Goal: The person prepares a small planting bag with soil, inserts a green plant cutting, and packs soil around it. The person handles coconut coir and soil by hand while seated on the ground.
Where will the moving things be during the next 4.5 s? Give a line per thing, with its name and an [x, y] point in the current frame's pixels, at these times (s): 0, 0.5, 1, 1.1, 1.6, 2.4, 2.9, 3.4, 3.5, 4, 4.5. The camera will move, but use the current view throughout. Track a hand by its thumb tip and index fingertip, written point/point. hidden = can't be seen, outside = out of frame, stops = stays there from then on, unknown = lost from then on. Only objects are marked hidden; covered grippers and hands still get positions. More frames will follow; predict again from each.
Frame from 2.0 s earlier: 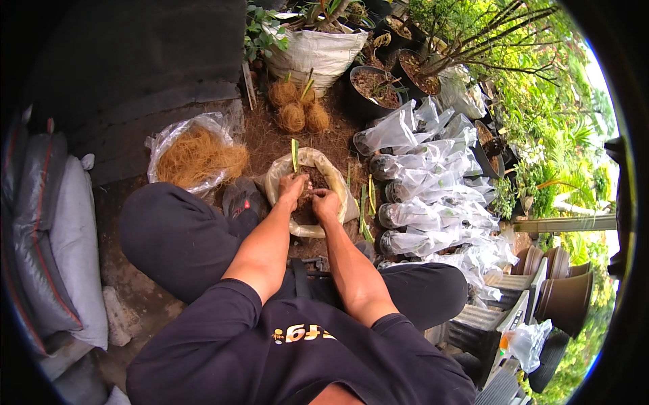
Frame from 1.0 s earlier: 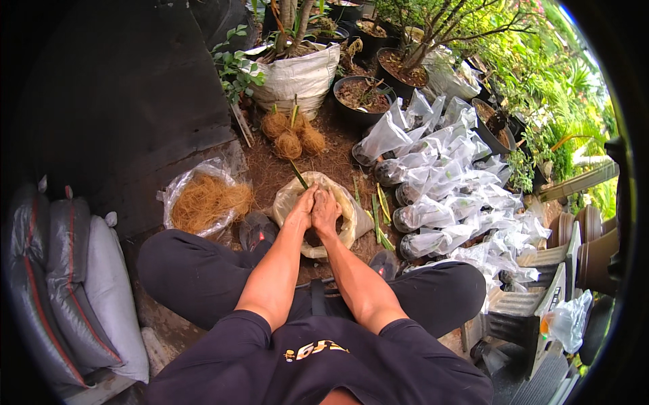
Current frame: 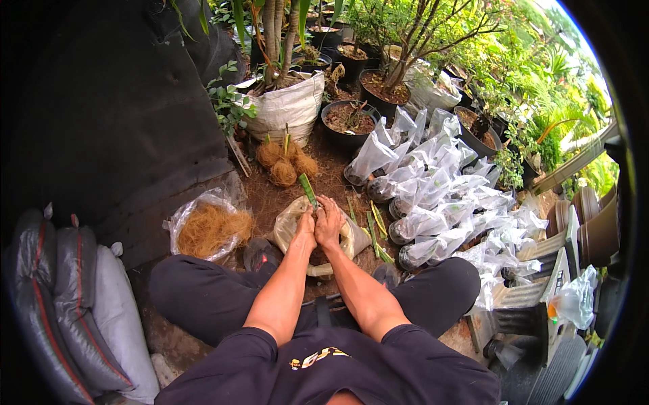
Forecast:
green snake plant leaf cutting: [307, 190] [311, 148] [319, 147] [316, 143] [306, 141] [317, 151] [314, 138] [312, 153] [306, 146] [311, 157] [290, 163]
ball of brown soil: [315, 216] [326, 185] [331, 194] [327, 192] [324, 188] [329, 195] [324, 185] [324, 197] [323, 192] [321, 200] [311, 199]
left hand: [308, 204]/[318, 206] [318, 167]/[334, 170] [325, 175]/[338, 178] [319, 174]/[334, 179] [304, 170]/[321, 166] [327, 179]/[333, 176] [315, 170]/[328, 170] [327, 180]/[330, 181] [323, 175]/[329, 172] [323, 181]/[327, 182] [309, 181]/[311, 182]
right hand: [319, 208]/[317, 199] [334, 175]/[332, 160] [335, 179]/[339, 159] [332, 180]/[336, 159] [338, 169]/[337, 152] [340, 171]/[345, 155] [339, 168]/[348, 149] [347, 171]/[348, 161] [350, 170]/[339, 160] [339, 177]/[338, 165] [313, 250]/[315, 242]

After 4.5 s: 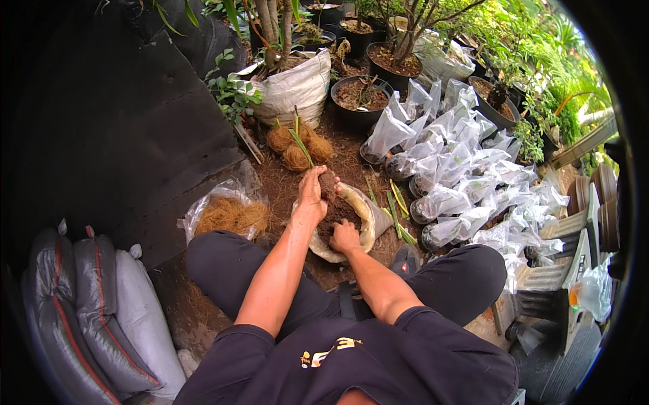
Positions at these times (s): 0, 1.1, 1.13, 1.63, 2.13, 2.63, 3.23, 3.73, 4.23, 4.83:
green snake plant leaf cutting: [301, 148] [309, 174] [309, 174] [333, 169] [332, 170] [317, 169] [315, 161] [320, 166] [336, 173] [314, 166]
ball of brown soil: [327, 183] [327, 204] [327, 204] [333, 205] [329, 204] [323, 205] [329, 197] [329, 199] [337, 207] [318, 198]
left hand: [323, 165]/[325, 165] [330, 191]/[314, 190] [330, 191]/[316, 189] [332, 188]/[340, 195] [324, 185]/[320, 189] [317, 183]/[324, 191] [326, 178]/[326, 180] [328, 178]/[332, 180] [344, 192]/[341, 194] [327, 186]/[324, 186]
right hand: [333, 234]/[335, 225] [330, 212]/[329, 193] [331, 212]/[330, 193] [337, 191]/[331, 188] [335, 189]/[327, 191] [317, 198]/[319, 187] [334, 186]/[328, 179] [330, 185]/[330, 174] [341, 190]/[345, 181] [331, 244]/[328, 237]

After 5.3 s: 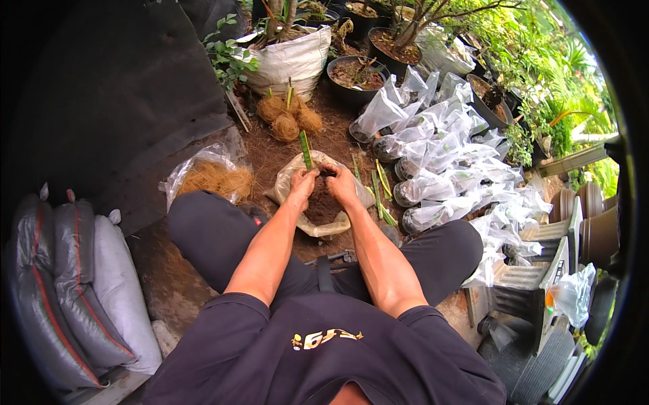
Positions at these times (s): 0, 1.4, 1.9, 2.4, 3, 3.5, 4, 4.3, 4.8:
green snake plant leaf cutting: [305, 150] [308, 162] [310, 149] [309, 155] [299, 153] [313, 146] [310, 150] [311, 149] [326, 137]
left hand: [318, 170]/[315, 173] [313, 170]/[314, 177] [319, 164]/[320, 171] [315, 163]/[324, 171] [314, 159]/[323, 163] [314, 159]/[322, 162] [314, 164]/[322, 167] [310, 161]/[321, 163] [317, 154]/[323, 154]
right hand: [328, 181]/[322, 169] [315, 188]/[313, 180] [321, 172]/[316, 171] [320, 178]/[322, 168] [320, 173]/[322, 160] [324, 169]/[325, 155] [325, 172]/[325, 157] [318, 173]/[319, 158] [326, 162]/[319, 160]

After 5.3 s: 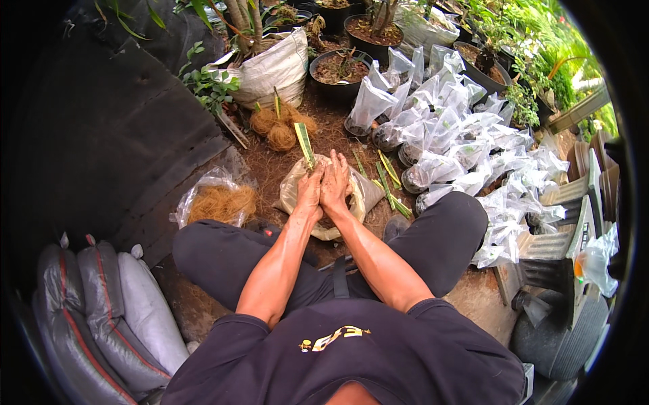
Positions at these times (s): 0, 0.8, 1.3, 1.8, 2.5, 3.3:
green snake plant leaf cutting: [305, 145] [293, 137] [304, 137] [303, 131] [337, 130] [347, 132]
ball of brown soil: [321, 183] [320, 170] stops
left hand: [319, 162]/[325, 162] [312, 155]/[320, 155] [314, 158]/[322, 157] [309, 151]/[315, 155] [336, 182]/[331, 164] [339, 180]/[328, 158]
right hand: [324, 165]/[333, 151] [318, 157]/[323, 144] [323, 159]/[331, 140] [318, 151]/[314, 140] [327, 146]/[326, 153] [336, 140]/[333, 142]

